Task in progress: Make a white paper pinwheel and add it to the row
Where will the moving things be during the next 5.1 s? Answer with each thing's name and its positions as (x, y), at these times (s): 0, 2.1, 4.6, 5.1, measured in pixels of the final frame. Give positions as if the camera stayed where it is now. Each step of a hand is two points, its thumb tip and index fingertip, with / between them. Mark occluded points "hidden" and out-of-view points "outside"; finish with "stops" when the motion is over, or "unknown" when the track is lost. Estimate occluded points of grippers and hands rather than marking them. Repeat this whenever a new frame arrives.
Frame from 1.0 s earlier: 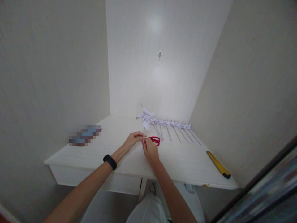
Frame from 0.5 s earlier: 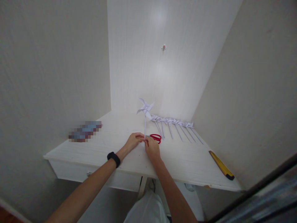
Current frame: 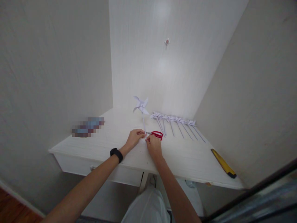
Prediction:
right hand: (148, 139)/(147, 140) (157, 133)/(156, 126) unknown

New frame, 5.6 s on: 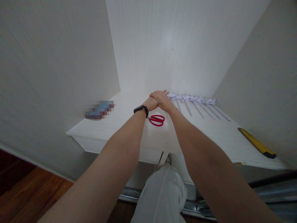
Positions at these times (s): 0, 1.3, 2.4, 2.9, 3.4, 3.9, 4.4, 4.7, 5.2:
smartphone in a red case: (99, 110) (99, 110) (103, 109) (104, 110) (113, 114) (126, 117) (122, 117) stops
left hand: (161, 100)/(168, 96) (148, 110)/(151, 111) (111, 107)/(103, 95) (110, 108)/(103, 97) (121, 114)/(115, 102) (133, 117)/(126, 103) (121, 114)/(121, 95) (123, 119)/(124, 99) (124, 119)/(124, 102)
right hand: (155, 100)/(149, 97) (174, 109)/(173, 107) (164, 110)/(161, 112) stops

